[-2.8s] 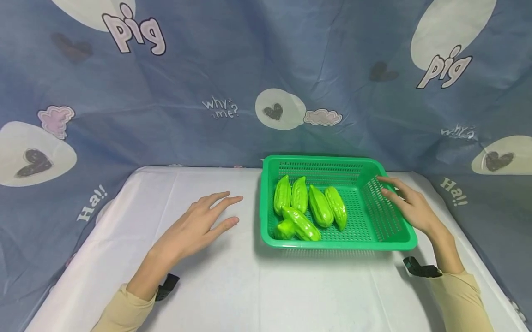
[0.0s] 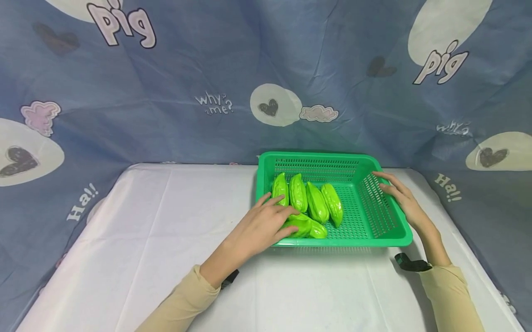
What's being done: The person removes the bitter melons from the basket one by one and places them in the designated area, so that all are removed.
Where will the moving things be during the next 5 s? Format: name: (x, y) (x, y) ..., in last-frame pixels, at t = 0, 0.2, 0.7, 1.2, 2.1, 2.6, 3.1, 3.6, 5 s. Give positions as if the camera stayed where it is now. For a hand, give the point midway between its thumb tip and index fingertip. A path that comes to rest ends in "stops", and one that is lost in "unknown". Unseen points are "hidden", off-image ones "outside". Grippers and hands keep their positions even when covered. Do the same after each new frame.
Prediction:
green bitter melon: (296, 225) (298, 226) (297, 227) (298, 220) (290, 208) (255, 188) (237, 185) (234, 189) (235, 200)
left hand: (293, 222) (294, 226) (294, 230) (296, 223) (289, 210) (260, 183) (239, 179) (233, 184) (235, 188)

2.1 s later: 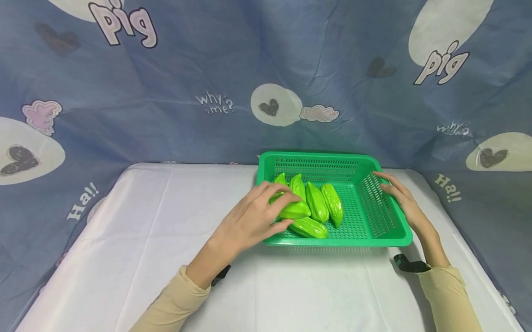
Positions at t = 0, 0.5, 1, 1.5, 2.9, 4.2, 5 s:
green bitter melon: (290, 207) (256, 188) (237, 184) (234, 189) (236, 200) (240, 193) (242, 189)
left hand: (289, 210) (260, 183) (239, 178) (233, 184) (235, 188) (241, 200) (243, 198)

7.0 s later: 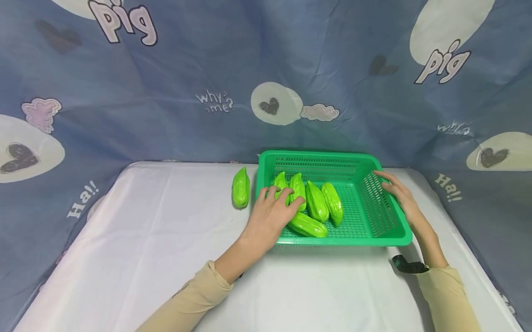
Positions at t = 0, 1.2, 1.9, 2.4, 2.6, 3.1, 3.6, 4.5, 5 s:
green bitter melon: (306, 225) (308, 226) (309, 225) (314, 221) (318, 217) (319, 214) (319, 214) (319, 211) (321, 210)
left hand: (287, 205) (304, 226) (304, 225) (306, 219) (311, 217) (312, 215) (312, 216) (312, 211) (314, 211)

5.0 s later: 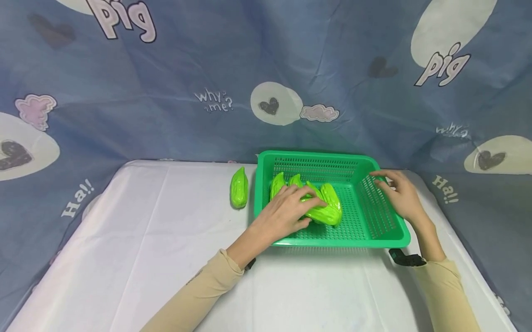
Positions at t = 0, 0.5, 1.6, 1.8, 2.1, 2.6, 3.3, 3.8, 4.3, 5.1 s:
green bitter melon: (320, 211) (308, 200) (268, 176) (265, 174) (259, 168) (239, 170) (220, 185) (220, 191) stops
left hand: (313, 212) (309, 204) (270, 177) (264, 175) (258, 167) (240, 167) (221, 175) stops

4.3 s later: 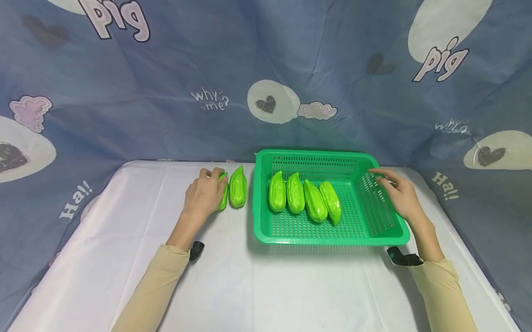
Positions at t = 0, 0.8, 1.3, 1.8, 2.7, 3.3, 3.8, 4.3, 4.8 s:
left hand: (219, 174) (219, 173) (222, 173) (228, 170) (279, 183) (293, 191) (293, 196) stops

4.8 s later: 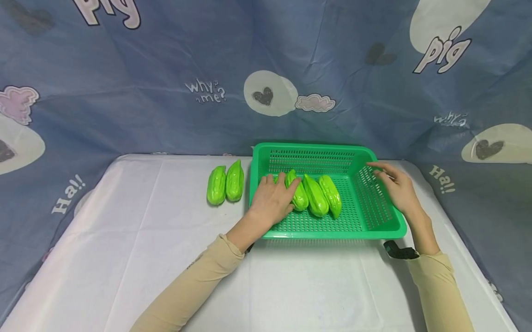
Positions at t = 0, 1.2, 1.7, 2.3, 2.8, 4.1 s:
green bitter melon: (278, 184) (287, 186) (287, 183) (287, 180) (271, 170) (214, 163)
left hand: (291, 193) (291, 189) (291, 185) (294, 185) (278, 172) (219, 163)

